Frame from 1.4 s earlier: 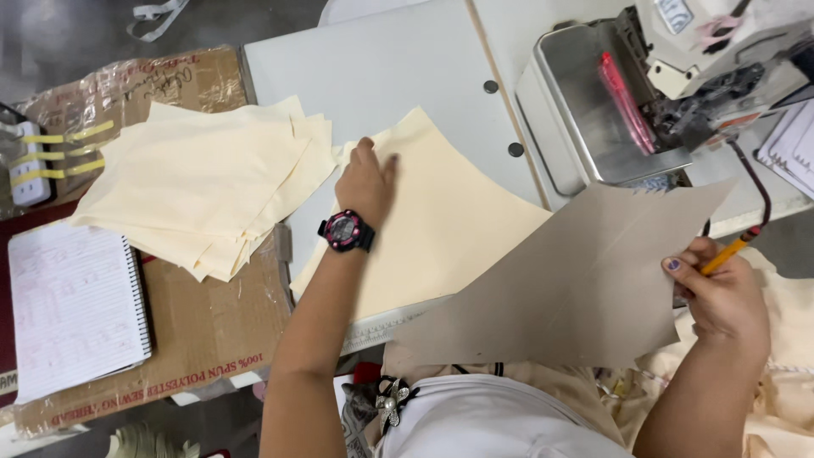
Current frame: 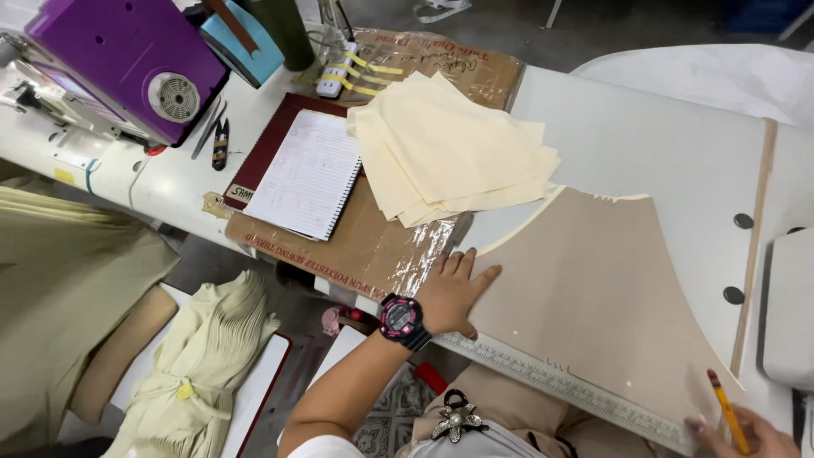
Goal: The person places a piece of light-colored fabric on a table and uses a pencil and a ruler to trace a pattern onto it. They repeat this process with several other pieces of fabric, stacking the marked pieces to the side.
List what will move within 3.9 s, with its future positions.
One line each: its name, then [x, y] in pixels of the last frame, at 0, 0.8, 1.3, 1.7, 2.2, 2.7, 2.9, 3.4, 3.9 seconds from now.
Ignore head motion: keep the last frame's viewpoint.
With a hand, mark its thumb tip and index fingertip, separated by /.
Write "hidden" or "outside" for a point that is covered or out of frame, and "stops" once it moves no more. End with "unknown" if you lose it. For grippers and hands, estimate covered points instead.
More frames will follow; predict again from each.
yellow pencil: [728, 410] [676, 412] [677, 420] [672, 427] [676, 435] outside [662, 400] [719, 444] [717, 440]
left hand: [476, 349]/[500, 274] [468, 331]/[480, 267] [463, 332]/[476, 269] [455, 336]/[468, 273] [459, 330]/[472, 271] [461, 331]/[478, 270] [461, 331]/[474, 262] [446, 327]/[445, 264] [446, 328]/[443, 267]
right hand: [692, 439]/[727, 407] [664, 419]/[686, 407] [668, 422]/[689, 410] [668, 433]/[688, 417] [681, 443]/[692, 420] [714, 428]/[711, 416] [675, 411]/[676, 385] [684, 440]/[714, 423] [689, 436]/[713, 425]

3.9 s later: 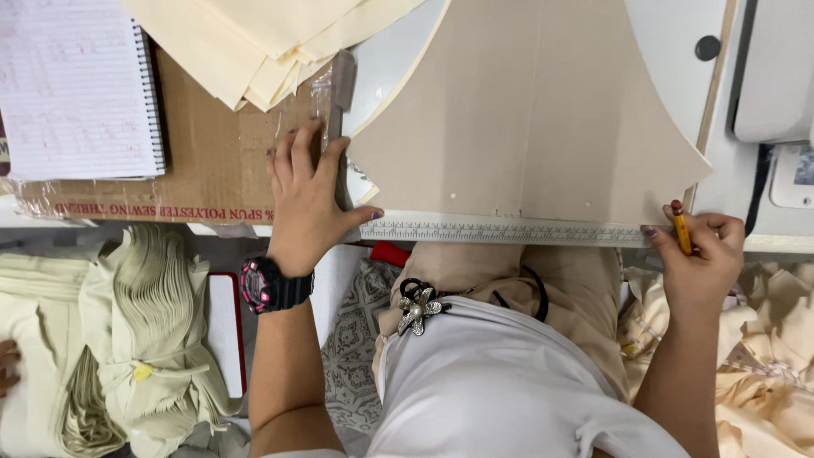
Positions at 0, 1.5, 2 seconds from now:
yellow pencil: [682, 228] [664, 210] [642, 215]
left hand: [379, 223]/[346, 149] [387, 215]/[350, 143] [363, 214]/[330, 139]
right hand: [653, 232]/[678, 214] [645, 218]/[676, 197] [636, 224]/[657, 203]

